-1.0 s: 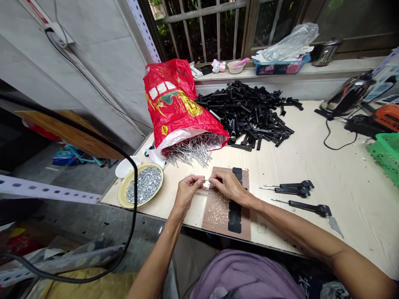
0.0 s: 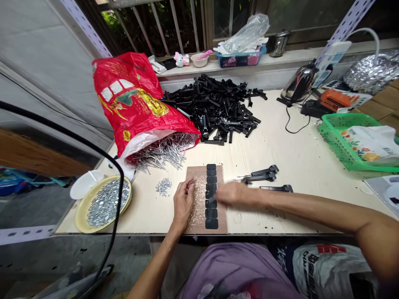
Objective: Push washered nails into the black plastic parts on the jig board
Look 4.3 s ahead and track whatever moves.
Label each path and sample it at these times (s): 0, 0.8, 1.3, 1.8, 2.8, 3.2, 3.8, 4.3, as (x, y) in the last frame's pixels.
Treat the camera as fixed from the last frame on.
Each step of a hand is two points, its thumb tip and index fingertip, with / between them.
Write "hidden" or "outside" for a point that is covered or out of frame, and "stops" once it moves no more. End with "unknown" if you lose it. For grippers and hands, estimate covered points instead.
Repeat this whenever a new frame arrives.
black plastic part with nail: (214, 142) (209, 142) (224, 146) (222, 156) (203, 180) (197, 181) (206, 182) (202, 182)
left hand: (193, 186)/(194, 179) (188, 186)/(189, 180) (167, 191)/(169, 190) (168, 187)/(171, 189) (165, 181)/(167, 183) (158, 182)/(161, 182) (166, 185)/(167, 183) (169, 184)/(171, 183)
right hand: (219, 201)/(214, 191) (210, 144)/(212, 146) (208, 146)/(207, 148) (201, 158)/(193, 154) (178, 183)/(173, 181) (170, 186)/(164, 183) (176, 186)/(176, 185) (177, 186)/(177, 188)

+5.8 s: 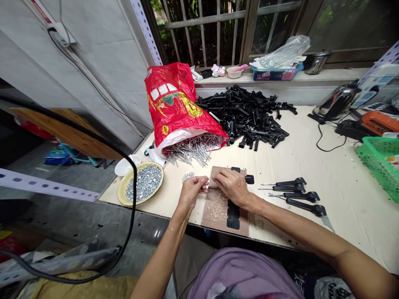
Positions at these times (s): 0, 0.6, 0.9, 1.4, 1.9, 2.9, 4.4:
black plastic part with nail: (240, 179) (240, 185) (240, 184) (237, 185) (252, 188) (259, 189) hidden
left hand: (209, 178)/(208, 181) (209, 180)/(209, 184) (210, 179)/(210, 183) (212, 179)/(212, 183) (222, 181)/(222, 186) (225, 183)/(225, 187) (221, 179)/(221, 180)
right hand: (216, 179)/(214, 180) (217, 183)/(215, 182) (218, 183)/(217, 183) (220, 180)/(222, 188) (230, 183)/(228, 184) (232, 185)/(230, 186) unknown

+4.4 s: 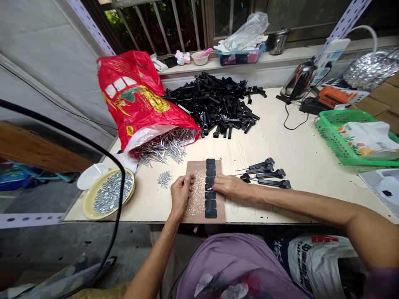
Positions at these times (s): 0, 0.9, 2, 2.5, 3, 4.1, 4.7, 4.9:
bunch of black plastic parts: hidden hidden (211, 143) (205, 140) (201, 140) (178, 152) (147, 193) (151, 192)
left hand: (191, 175)/(194, 176) (209, 140)/(212, 141) (218, 137)/(220, 137) (213, 137)/(213, 136) (207, 135)/(205, 135) (190, 153)/(189, 151) (156, 191)/(159, 185) (158, 192)/(156, 185)

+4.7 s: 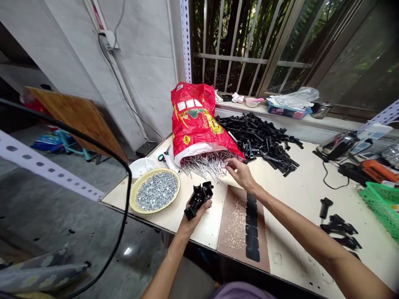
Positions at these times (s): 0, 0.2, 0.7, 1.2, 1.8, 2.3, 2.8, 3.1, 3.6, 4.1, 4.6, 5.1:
bunch of black plastic parts: (199, 199) (203, 201) (207, 204) (208, 205) (206, 194) (206, 194) (214, 198) (216, 193) (212, 196) (206, 188) (201, 188) (207, 187)
left hand: (210, 201)/(209, 196) (212, 203)/(207, 195) (214, 207)/(209, 199) (213, 204)/(208, 198) (211, 199)/(208, 195) (211, 199)/(209, 194) (209, 202)/(214, 195) (218, 201)/(217, 195) (220, 199)/(216, 191) (216, 194)/(213, 189) stops
right hand: (226, 167)/(223, 162) (230, 169)/(232, 160) (222, 178)/(220, 175) (216, 177)/(221, 178) (228, 171)/(224, 169) (226, 169)/(225, 169) (228, 176)/(222, 166) (225, 179)/(224, 179) (217, 185)/(217, 184) (227, 179)/(229, 182) (234, 169)/(231, 169) (240, 166)/(233, 168)

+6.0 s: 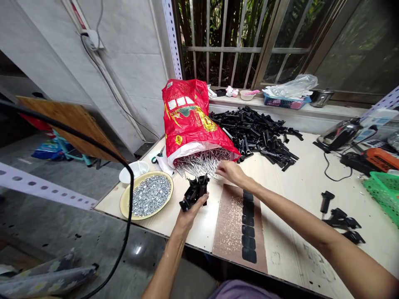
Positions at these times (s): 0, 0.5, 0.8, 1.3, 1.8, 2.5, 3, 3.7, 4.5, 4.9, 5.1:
bunch of black plastic parts: (195, 192) (195, 190) (203, 188) (192, 189) (197, 185) (217, 173) (221, 174) (226, 190) (230, 173) (253, 187) (249, 168)
left hand: (206, 197)/(205, 190) (206, 197)/(202, 189) (211, 196)/(207, 188) (202, 193)/(198, 184) (207, 192)/(202, 184) (225, 187)/(222, 178) (238, 185)/(232, 175) (247, 200)/(237, 179) (252, 184)/(241, 174) (269, 192)/(256, 179) (265, 174)/(252, 163)
right hand: (217, 171)/(218, 173) (222, 162)/(220, 161) (213, 177)/(211, 179) (219, 168)/(220, 170) unknown

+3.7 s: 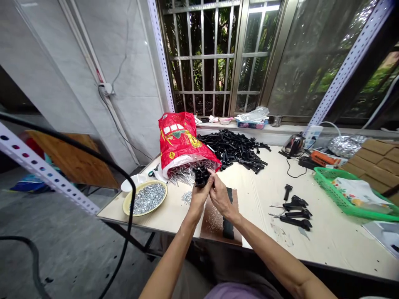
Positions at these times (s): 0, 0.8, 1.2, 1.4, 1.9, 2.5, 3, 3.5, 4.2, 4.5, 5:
bunch of black plastic parts: (202, 176) (204, 166) (219, 174) (218, 164) (211, 156) (228, 168) (232, 172) (224, 177) stops
black plastic part with nail: hidden hidden hidden hidden hidden hidden hidden (233, 188) (227, 194) (230, 199) (237, 200)
left hand: (214, 179)/(210, 171) (217, 171)/(213, 168) (230, 177)/(225, 172) (227, 166)/(222, 163) (222, 158)/(215, 156) (229, 175)/(229, 169) (235, 176)/(236, 162) (229, 207)/(236, 193) (196, 202)/(196, 204) (201, 194)/(202, 196) (206, 195)/(206, 195)
right hand: (210, 183)/(206, 170) (216, 188)/(223, 166) (227, 169)/(224, 162) (229, 165)/(224, 159) (257, 160)/(257, 152) (259, 164)/(257, 162) (250, 168)/(247, 171) (233, 179)/(229, 179) (219, 193)/(213, 191) (215, 197)/(207, 194) (217, 198)/(213, 197)

